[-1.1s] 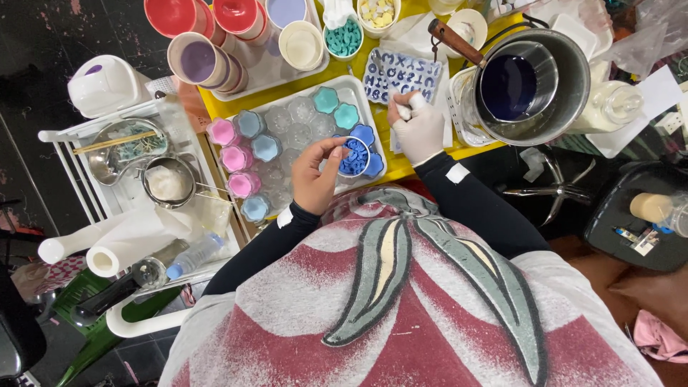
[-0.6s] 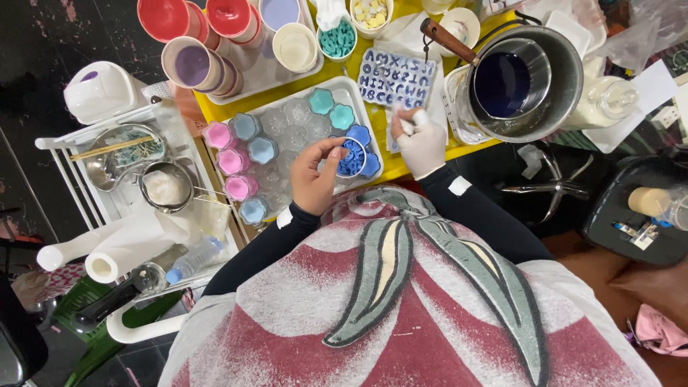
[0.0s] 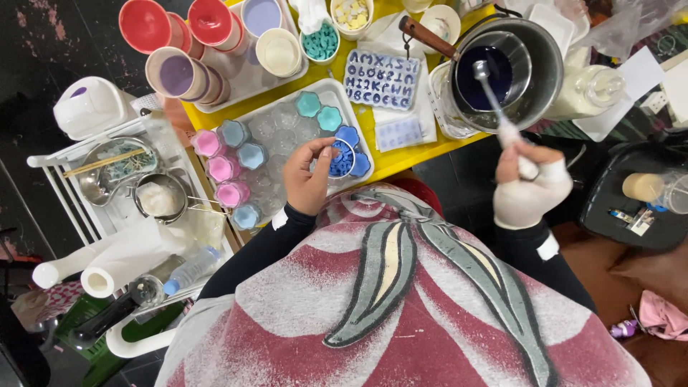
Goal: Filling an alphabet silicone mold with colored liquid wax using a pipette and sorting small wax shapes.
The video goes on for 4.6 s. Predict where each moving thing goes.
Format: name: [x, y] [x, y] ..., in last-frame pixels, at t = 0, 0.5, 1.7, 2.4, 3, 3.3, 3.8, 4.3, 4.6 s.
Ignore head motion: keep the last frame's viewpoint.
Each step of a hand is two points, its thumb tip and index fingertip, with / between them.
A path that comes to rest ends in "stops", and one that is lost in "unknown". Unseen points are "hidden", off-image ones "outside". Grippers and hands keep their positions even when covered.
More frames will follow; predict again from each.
white-handled metal wax spoon: [505, 124] [505, 106] [508, 112] [406, 108] [402, 116] [398, 120] [382, 97] [390, 91] [387, 97]
right hand: [510, 148]/[515, 147] [509, 120]/[515, 119] [518, 129]/[528, 134] [404, 120]/[409, 117] [399, 126]/[406, 125] [395, 132]/[403, 131] [380, 105]/[386, 106] [385, 100]/[389, 97] [383, 112]/[386, 109]

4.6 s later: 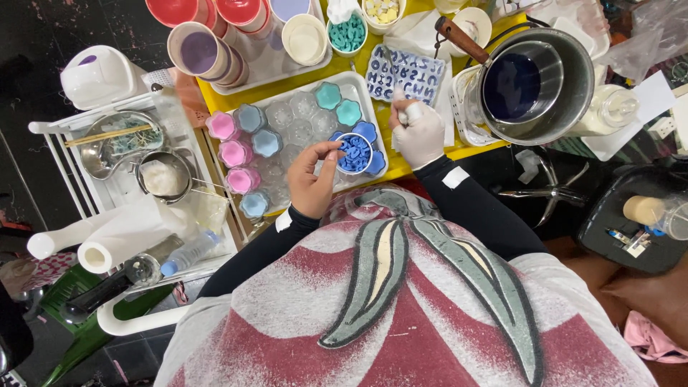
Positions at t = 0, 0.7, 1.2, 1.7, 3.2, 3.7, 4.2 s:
white-handled metal wax spoon: [399, 97] [398, 97] [416, 109] [423, 115] [417, 120] [420, 133] [430, 138]
right hand: [393, 112]/[397, 109] [393, 102]/[399, 105] [411, 118]/[416, 118] [420, 126]/[425, 127] [413, 129]/[419, 130] [420, 145]/[427, 149] [429, 149]/[434, 153]

